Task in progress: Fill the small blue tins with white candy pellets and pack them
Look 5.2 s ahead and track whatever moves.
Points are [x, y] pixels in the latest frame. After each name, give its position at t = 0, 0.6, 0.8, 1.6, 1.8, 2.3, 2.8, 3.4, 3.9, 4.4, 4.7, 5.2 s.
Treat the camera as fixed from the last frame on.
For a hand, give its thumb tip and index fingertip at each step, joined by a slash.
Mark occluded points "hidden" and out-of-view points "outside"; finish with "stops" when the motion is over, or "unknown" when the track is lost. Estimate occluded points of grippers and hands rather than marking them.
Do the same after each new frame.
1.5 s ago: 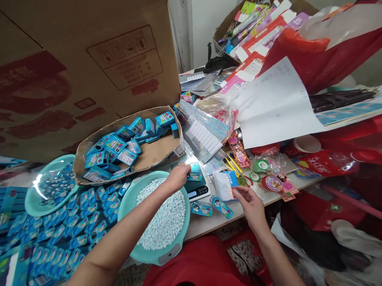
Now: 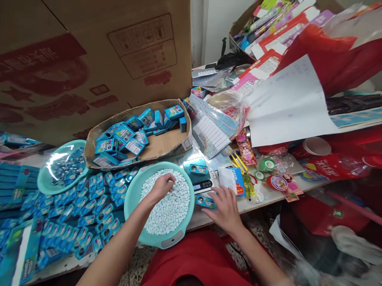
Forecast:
small blue candy tin: [199, 169] [199, 169] [199, 169] [199, 169] [199, 169] [199, 169] [192, 167] [188, 232] [208, 214] stops
holographic sticker sheet: [210, 135] [210, 135] [210, 135] [210, 135] [210, 135] [210, 135] [210, 135] [210, 135] [210, 136] [209, 110] [155, 129] [141, 148]
blue display tray with white base: [22, 252] [22, 252] [22, 252] [22, 252] [22, 252] [22, 252] [22, 252] [22, 252] [22, 252] [22, 252] [22, 252] [9, 265]
left hand: [174, 183]/[176, 181] [184, 168]/[189, 168] [171, 185]/[172, 186] [166, 206]/[169, 205] [166, 208]/[167, 208] [177, 184]/[180, 174] [190, 174]/[185, 166] [179, 246]/[180, 231] [201, 211]/[203, 203] [185, 233]/[184, 218] [141, 249]/[140, 238] outside/[15, 283]
right hand: [205, 206]/[208, 195] [207, 205]/[210, 199] [212, 209]/[214, 200] [214, 199]/[214, 195] [215, 196]/[215, 191] [197, 172]/[198, 166] [215, 155]/[224, 144] [216, 148]/[227, 139] [219, 143]/[221, 144] [204, 139]/[202, 135] [149, 156]/[147, 152] [127, 180]/[134, 168]

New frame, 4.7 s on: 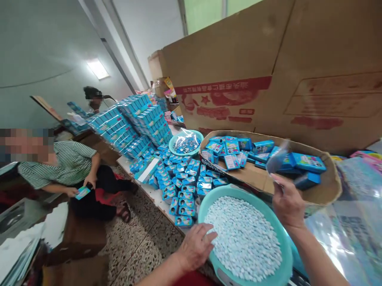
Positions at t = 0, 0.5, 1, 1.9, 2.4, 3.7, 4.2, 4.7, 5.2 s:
holographic sticker sheet: [278, 159] [240, 163] stops
blue display tray with white base: [147, 170] [148, 166] [152, 172] [175, 167] [175, 172] [177, 166] stops
handful of round blue caps: hidden hidden hidden hidden hidden [165, 185] [161, 195] [169, 198] [165, 198]
left hand: [212, 243]/[217, 234] [144, 178]/[144, 176] [149, 183]/[149, 185] [165, 175]/[166, 178] [168, 180]/[167, 179] [165, 181]/[171, 181] [160, 182]/[162, 184] [166, 187]/[171, 184] [164, 200]/[165, 201]
right hand: [273, 183]/[270, 177] [229, 181]/[237, 176] [192, 206]/[194, 200] [177, 191]/[180, 183] [174, 150]/[176, 149] [168, 175]/[169, 178] [164, 185]/[163, 188] [165, 192]/[168, 199] [163, 190]/[166, 197]

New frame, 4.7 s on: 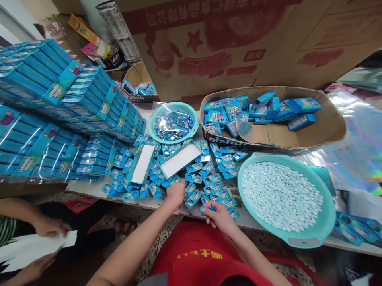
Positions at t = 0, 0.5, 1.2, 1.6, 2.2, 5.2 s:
handful of round blue caps: [208, 210] [202, 212] [226, 224] [223, 223] [242, 233] hidden
left hand: [183, 193]/[185, 185] [201, 216]/[200, 213] [190, 202]/[187, 195] [203, 205]/[199, 197] [208, 212]/[207, 204] unknown
right hand: [200, 206]/[204, 209] [198, 208]/[201, 210] [221, 217]/[222, 215] [219, 217]/[220, 214] [238, 228]/[236, 224] [239, 209]/[238, 204]

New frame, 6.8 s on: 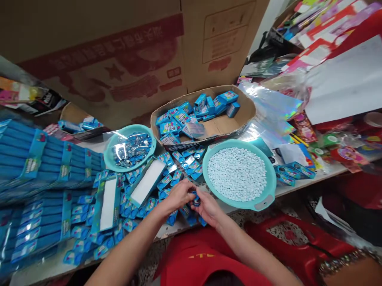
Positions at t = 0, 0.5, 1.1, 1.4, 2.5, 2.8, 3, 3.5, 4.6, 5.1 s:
blue display tray with white base: [147, 182] [147, 182] [147, 182] [147, 182] [147, 182] [147, 182] [147, 182] [147, 182] [168, 183] [162, 185]
handful of round blue caps: [196, 199] [205, 192] hidden hidden [193, 203] [201, 194] [197, 196] [186, 200] hidden hidden
left hand: [194, 193]/[198, 191] [178, 197]/[179, 196] [182, 197]/[180, 189] [182, 197]/[180, 189] [179, 200]/[180, 197] [178, 191]/[177, 184] [178, 188]/[178, 182] [191, 198]/[190, 195] [163, 210]/[163, 211] [140, 236]/[141, 238]
right hand: [195, 185]/[191, 190] [202, 194]/[199, 190] [196, 201]/[194, 200] [193, 202]/[191, 197] [192, 204]/[192, 198] [195, 194]/[196, 194] [195, 185]/[198, 183] [183, 201]/[190, 199] [179, 187]/[173, 181] unknown

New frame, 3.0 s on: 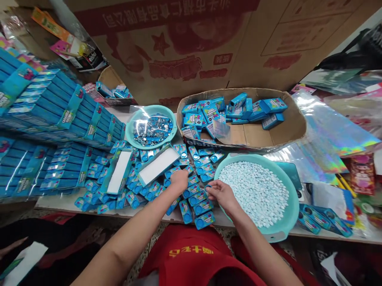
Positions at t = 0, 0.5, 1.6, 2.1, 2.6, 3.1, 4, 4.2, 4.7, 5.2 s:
blue display tray with white base: [158, 165] [158, 165] [175, 174] [171, 172] stops
handful of round blue caps: [202, 199] [190, 198] hidden hidden hidden hidden hidden hidden hidden hidden
handful of round blue caps: hidden hidden hidden hidden [151, 134] [204, 176] outside outside [379, 273] [326, 235]
left hand: [184, 182]/[186, 176] [195, 199]/[194, 195] [165, 200]/[164, 200] [138, 212]/[138, 214] [126, 213]/[128, 216] [169, 190]/[167, 188] [312, 203]/[310, 199] [340, 218]/[334, 205] [341, 208]/[334, 205] [335, 209]/[330, 199]
right hand: [204, 188]/[207, 187] [187, 199]/[194, 199] [186, 183]/[182, 174] unknown

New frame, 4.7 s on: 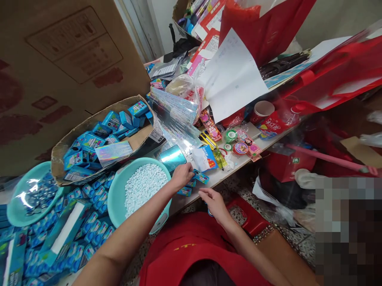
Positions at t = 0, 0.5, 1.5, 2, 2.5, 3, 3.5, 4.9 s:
blue display tray with white base: [67, 229] [67, 229] [67, 229] [67, 229] [67, 229] [67, 229] [68, 238] [107, 211]
handful of round blue caps: [209, 211] [194, 199] [197, 207] [199, 212] [211, 210] hidden hidden hidden
bunch of small blue tins: hidden hidden hidden hidden hidden [106, 244] [106, 244] [108, 254]
left hand: [192, 174]/[192, 172] [196, 173]/[195, 166] [197, 231]/[202, 230] [178, 185]/[180, 181] [179, 193]/[179, 187] [89, 263]/[95, 241] [10, 210]/[14, 205] [58, 243]/[59, 228]
right hand: [198, 191]/[198, 191] [187, 199]/[187, 190] [195, 202]/[194, 205] [195, 197]/[198, 200] [202, 204]/[202, 195] unknown

